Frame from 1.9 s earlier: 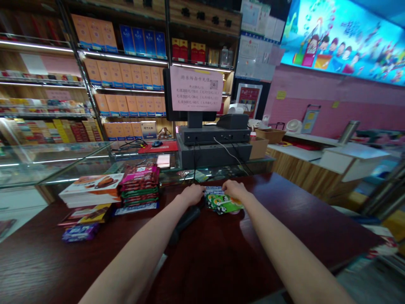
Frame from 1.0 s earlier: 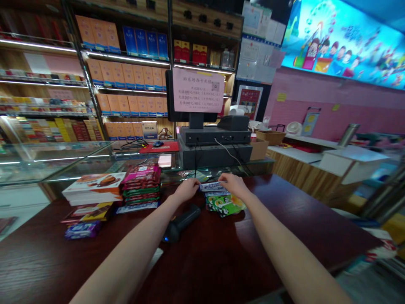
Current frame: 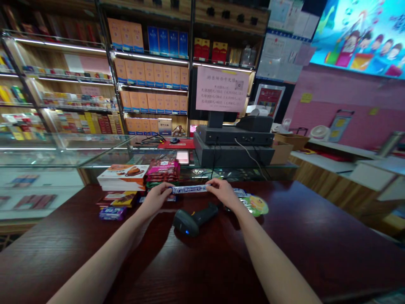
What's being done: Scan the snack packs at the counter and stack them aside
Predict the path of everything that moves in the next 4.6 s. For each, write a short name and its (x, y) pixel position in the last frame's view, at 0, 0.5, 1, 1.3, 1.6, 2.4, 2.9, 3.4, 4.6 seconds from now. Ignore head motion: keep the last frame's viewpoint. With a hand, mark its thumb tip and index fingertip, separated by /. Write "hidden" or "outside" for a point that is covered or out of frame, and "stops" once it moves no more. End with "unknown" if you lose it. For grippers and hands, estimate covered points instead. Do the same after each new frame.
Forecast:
blue and white snack stick pack: (189, 189) (186, 192) (184, 192) (184, 192) (183, 194) (181, 192) (177, 192) (176, 193) (173, 191)
black handheld barcode scanner: (192, 221) (192, 221) (192, 221) (192, 221) (192, 221) (192, 221) (192, 221) (193, 222) (191, 209)
left hand: (174, 189)/(175, 189) (167, 191)/(168, 189) (167, 191)/(166, 190) (169, 196)/(167, 192) (167, 201)/(169, 191) (163, 198)/(166, 191) (160, 198)/(162, 191) (159, 198)/(161, 191) (156, 196)/(159, 189)
right hand: (207, 187)/(206, 186) (202, 190)/(203, 186) (201, 194)/(202, 191) (201, 194)/(202, 189) (202, 196)/(200, 191) (205, 195)/(199, 184) (201, 217)/(196, 202) (200, 234)/(190, 214) (196, 220)/(192, 206)

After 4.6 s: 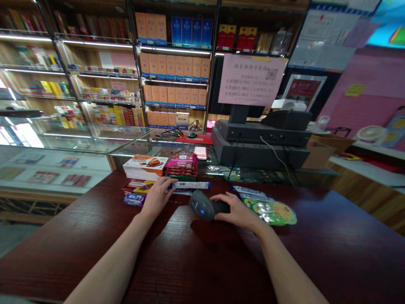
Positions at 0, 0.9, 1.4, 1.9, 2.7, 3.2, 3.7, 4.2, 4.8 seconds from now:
blue and white snack stick pack: (190, 185) (191, 185) (193, 184) (197, 186) (197, 188) (198, 191) (189, 190) (179, 194) (176, 193)
black handheld barcode scanner: (208, 206) (207, 218) stops
left hand: (174, 188)/(177, 182) (175, 188)/(178, 181) (175, 188)/(178, 181) (179, 189)/(182, 181) (179, 188)/(180, 178) (179, 192)/(182, 184) (172, 191)/(176, 183) (162, 195)/(165, 189) (157, 198)/(161, 192)
right hand: (214, 218)/(210, 203) (217, 231)/(209, 213) (216, 217)/(211, 207) (220, 202)/(211, 194) (218, 198)/(212, 191) (217, 198)/(212, 190) (209, 197)/(206, 190) (199, 201)/(197, 194) (195, 204)/(192, 195)

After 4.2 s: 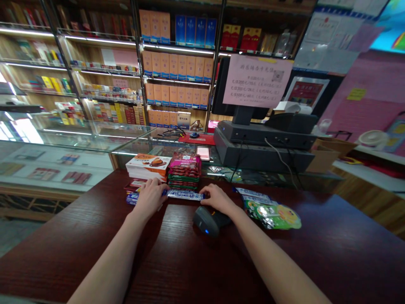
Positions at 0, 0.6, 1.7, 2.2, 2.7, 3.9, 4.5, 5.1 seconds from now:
left hand: (165, 196)/(169, 190) (160, 198)/(164, 192) (162, 197)/(164, 194) (165, 194)/(167, 189) (184, 194)/(187, 193) (224, 189)/(233, 190) (234, 193)/(243, 193) (238, 190)/(244, 190)
right hand: (202, 202)/(200, 195) (198, 205)/(195, 196) (196, 203)/(192, 200) (201, 200)/(196, 197) (217, 195)/(210, 194) (257, 192)/(249, 190) (259, 192)/(253, 190) (263, 189)/(258, 189)

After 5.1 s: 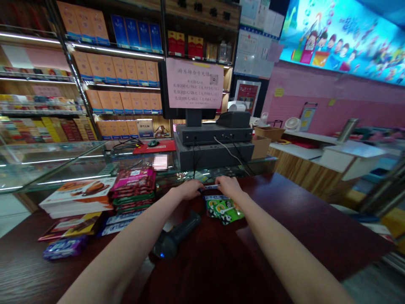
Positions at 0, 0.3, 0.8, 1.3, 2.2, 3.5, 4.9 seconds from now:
blue and white snack stick pack: (211, 187) (208, 185) (180, 191) (163, 201) (154, 206) (154, 211) (137, 204)
left hand: (199, 194)/(205, 192) (196, 192)/(203, 189) (172, 197)/(174, 190) (150, 206)/(150, 200) (143, 206)/(141, 208) (148, 215)/(153, 203) (129, 209)/(133, 197)
right hand: (220, 185)/(216, 186) (216, 185)/(214, 184) (191, 192)/(186, 188) (180, 206)/(174, 195) (178, 201)/(176, 203) (173, 204)/(171, 204) (180, 251)/(166, 222)

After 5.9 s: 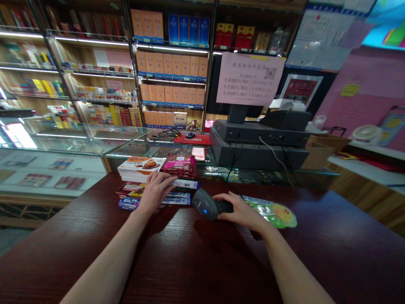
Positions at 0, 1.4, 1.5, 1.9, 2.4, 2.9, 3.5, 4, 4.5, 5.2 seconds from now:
blue and white snack stick pack: (182, 183) (182, 183) (182, 183) (193, 190) (201, 195) (201, 194) (197, 195) (191, 191) (178, 192) (174, 194)
black handheld barcode scanner: (211, 205) (209, 224) stops
left hand: (173, 186)/(177, 177) (173, 186)/(177, 177) (174, 186)/(177, 178) (183, 190)/(188, 183) (190, 194)/(196, 188) (191, 194)/(195, 187) (189, 201)/(192, 191) (180, 193)/(183, 187) (166, 192)/(170, 187) (155, 192)/(164, 188)
right hand: (217, 218)/(212, 202) (221, 236)/(210, 217) (222, 238)/(210, 216) (217, 195)/(212, 194) (215, 194)/(210, 199) (216, 193)/(211, 196) (216, 195)/(212, 191) (208, 196)/(205, 189) (194, 197)/(195, 194) (190, 197)/(191, 196)

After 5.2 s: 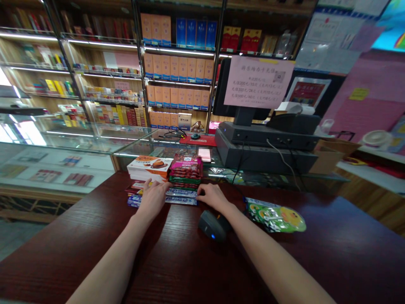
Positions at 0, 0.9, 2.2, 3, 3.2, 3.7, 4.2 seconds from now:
left hand: (163, 191)/(172, 188) (163, 194)/(172, 190) (203, 191)/(213, 181) (239, 197)/(248, 185) (248, 198)/(254, 188) (253, 201)/(256, 194) (253, 196)/(257, 194)
right hand: (197, 198)/(198, 196) (201, 199)/(199, 194) (233, 196)/(227, 195) (264, 201)/(257, 197) (266, 202)/(258, 198) (267, 201)/(260, 198) (269, 200)/(262, 199)

